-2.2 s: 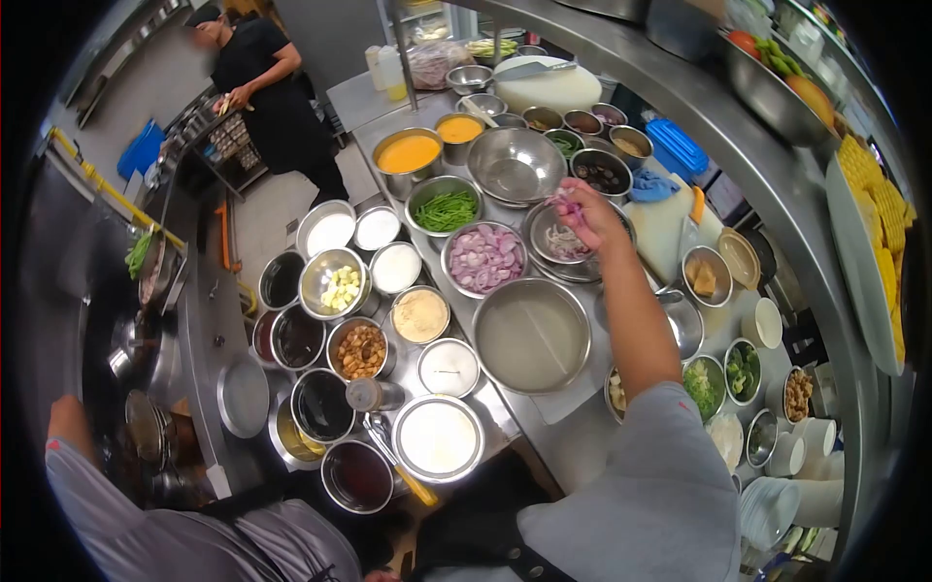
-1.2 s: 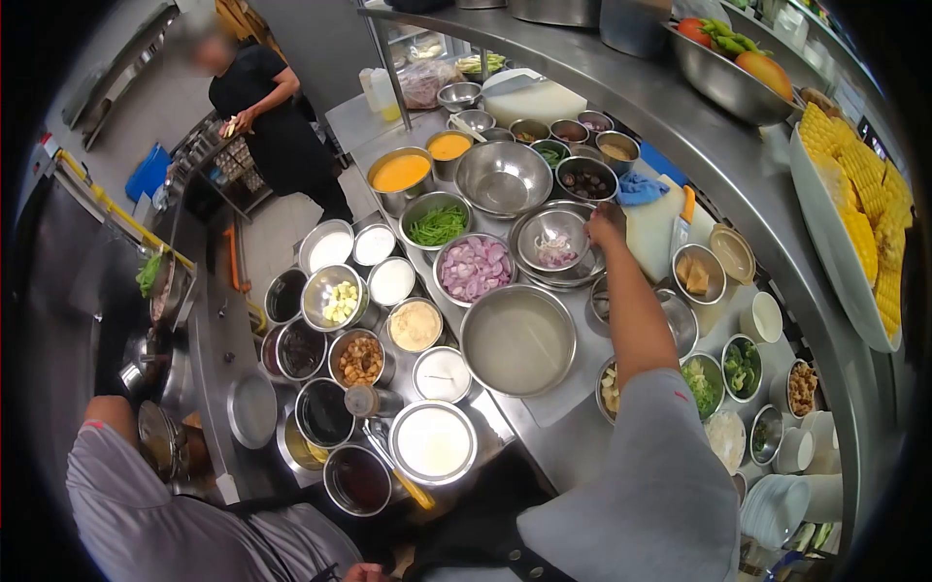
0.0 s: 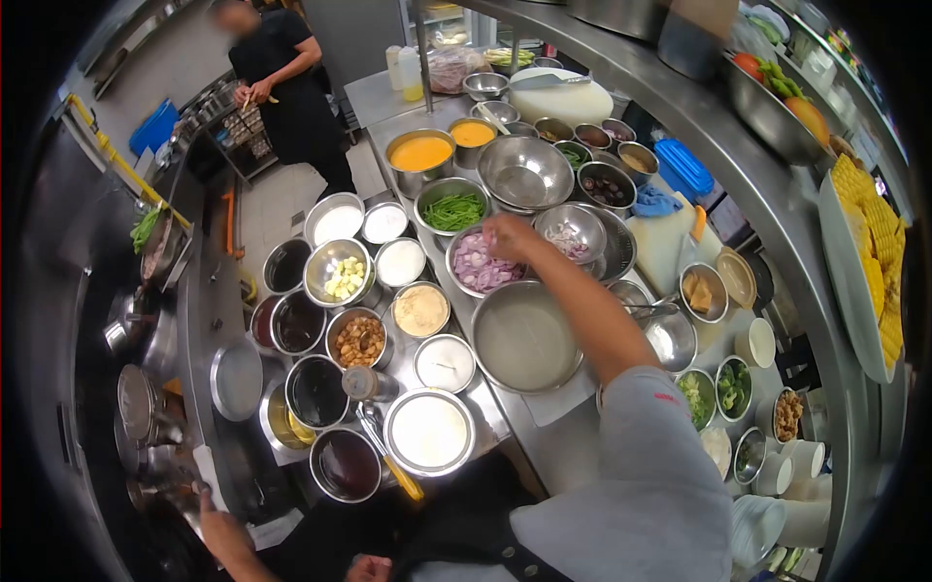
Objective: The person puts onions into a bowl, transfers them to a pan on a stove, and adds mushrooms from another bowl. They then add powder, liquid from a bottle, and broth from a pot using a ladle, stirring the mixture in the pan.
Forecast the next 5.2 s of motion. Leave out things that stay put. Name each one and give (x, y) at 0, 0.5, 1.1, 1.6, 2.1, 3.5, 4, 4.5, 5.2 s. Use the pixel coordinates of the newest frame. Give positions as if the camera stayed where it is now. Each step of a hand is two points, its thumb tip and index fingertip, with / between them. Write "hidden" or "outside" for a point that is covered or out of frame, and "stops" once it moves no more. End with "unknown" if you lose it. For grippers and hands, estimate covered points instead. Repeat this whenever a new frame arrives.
small steel bowl: (569, 234) (569, 234) (583, 217) (499, 445) (466, 562) hidden hidden hidden hidden
handful of chopped red onion: (568, 244) (568, 244) (583, 227) (508, 441) hidden hidden hidden hidden hidden
left hand: (229, 504)/(226, 491) (290, 498)/(289, 487) (312, 480)/(311, 476) outside outside unknown
right hand: (492, 241)/(493, 236) (554, 209)/(561, 210) (614, 224)/(617, 220) (541, 440)/(545, 441) (486, 553)/(487, 551) unknown

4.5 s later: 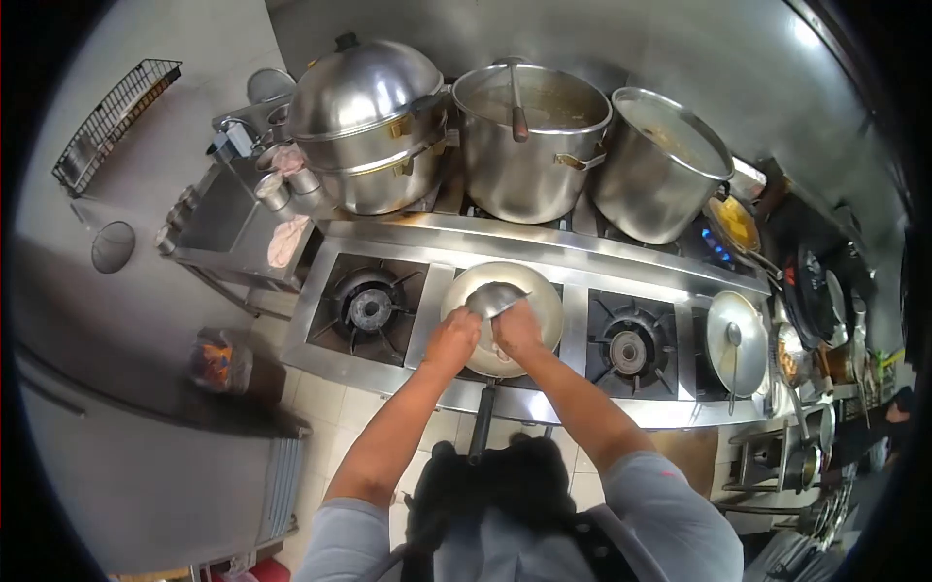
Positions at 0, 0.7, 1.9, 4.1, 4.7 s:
small steel bowl: (494, 300) (503, 298) (475, 259) hidden hidden
left hand: (473, 325)/(472, 323) (467, 317)/(462, 318) (446, 266)/(446, 266) unknown
right hand: (498, 318)/(496, 307) (544, 321)/(539, 313) (499, 336)/(507, 329) unknown

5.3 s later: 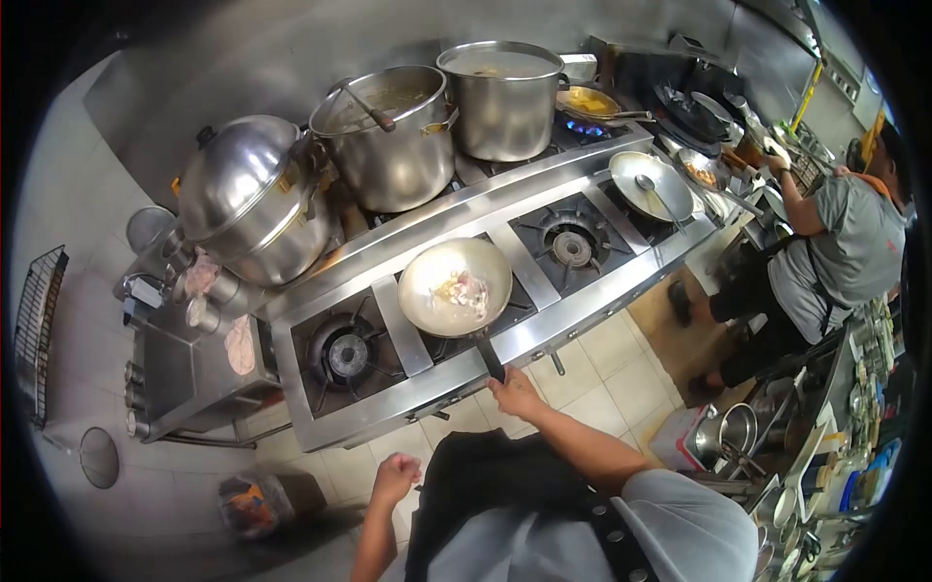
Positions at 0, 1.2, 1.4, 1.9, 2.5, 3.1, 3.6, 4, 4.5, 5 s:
frying pan with black handle: (456, 287) (480, 281) hidden hidden hidden (450, 276) (450, 276) (444, 277) (453, 276) (452, 274)
large steel mixing bowl: hidden hidden hidden hidden hidden hidden (663, 539) (538, 349) (462, 236) (450, 229)
sliced mushroom pieces: hidden outside outside outside outside hidden (652, 528) (551, 354) (466, 267) (465, 288)
left hand: (416, 458)/(417, 461) (499, 394)/(501, 399) (499, 409)/(501, 415) (561, 559)/(555, 557) outside (526, 540)/(523, 536) (434, 418)/(450, 425) (491, 369)/(495, 382) (482, 378)/(480, 392) (485, 378)/(481, 394)
right hand: (491, 378)/(500, 376) outside outside outside outside unknown

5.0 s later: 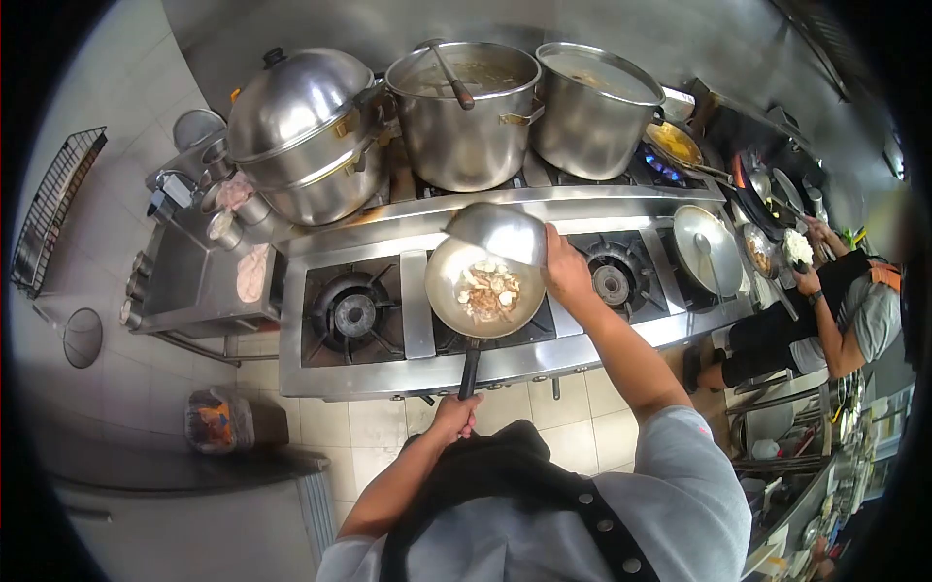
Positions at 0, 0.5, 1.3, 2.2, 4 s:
large steel mixing bowl: (498, 233) (528, 246) outside outside hidden
left hand: (481, 392)/(472, 406) (484, 388)/(478, 401) (428, 484)/(419, 483) outside outside
right hand: (548, 257)/(552, 221) (569, 274)/(577, 248) outside outside outside

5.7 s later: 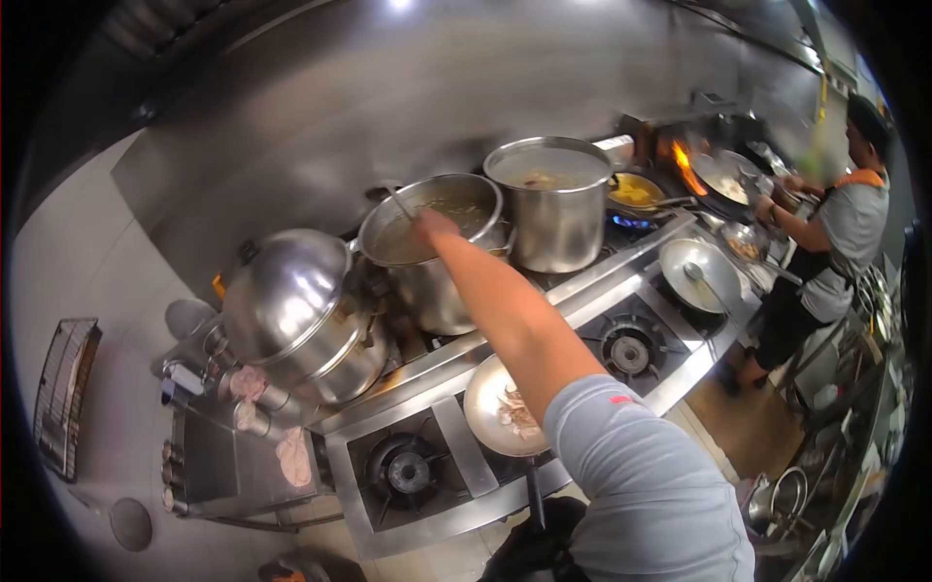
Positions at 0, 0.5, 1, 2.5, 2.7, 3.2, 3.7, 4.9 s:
frying pan with black handle: (505, 406) (505, 406) (523, 409) (523, 414) (522, 414) (523, 413) (523, 413) (536, 429)
sliced mushroom pieces: (518, 415) (518, 415) (518, 415) (518, 414) (511, 437) (522, 409) (516, 426) (537, 436)
long steel ladle: hidden (578, 362) (589, 483) (566, 456) (567, 481) (576, 446) (560, 448) (618, 427)

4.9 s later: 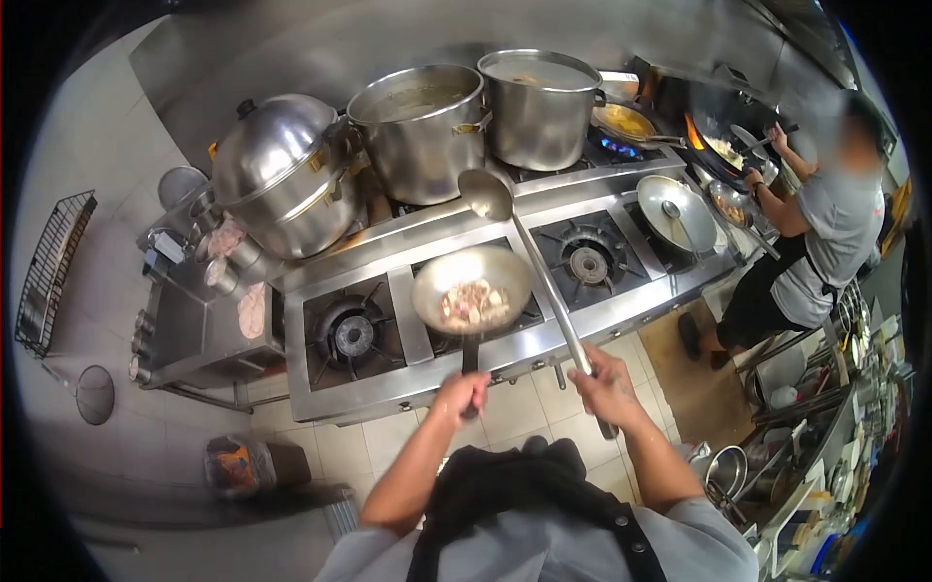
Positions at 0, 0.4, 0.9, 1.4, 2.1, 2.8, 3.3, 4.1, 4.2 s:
frying pan with black handle: (472, 290) (477, 288) (467, 281) (510, 221) (585, 136) (583, 111) (561, 131) (549, 186) (557, 165)
sliced mushroom pieces: (475, 304) (477, 284) (457, 297) (497, 245) (566, 165) (555, 142) (535, 161) (532, 207) (539, 189)
long steel ladle: (539, 276) (556, 290) (519, 306) (612, 122) (591, 53) (604, 39) (631, 107) (636, 170) (646, 108)
left hand: (485, 372)/(478, 385) (503, 378)/(499, 378) (484, 374)/(479, 372) (516, 331)/(509, 324) (614, 235)/(604, 231) (608, 196)/(598, 195) (579, 222)/(570, 224) (571, 283)/(561, 278) (580, 264)/(571, 260)
right hand: (575, 370)/(572, 344) (591, 366)/(589, 346) (567, 382)/(568, 361) (651, 200)/(632, 185) (596, 49)/(599, 50) (620, 16)/(600, 30) (669, 107)/(641, 116) (705, 243)/(675, 221) (705, 169)/(677, 153)

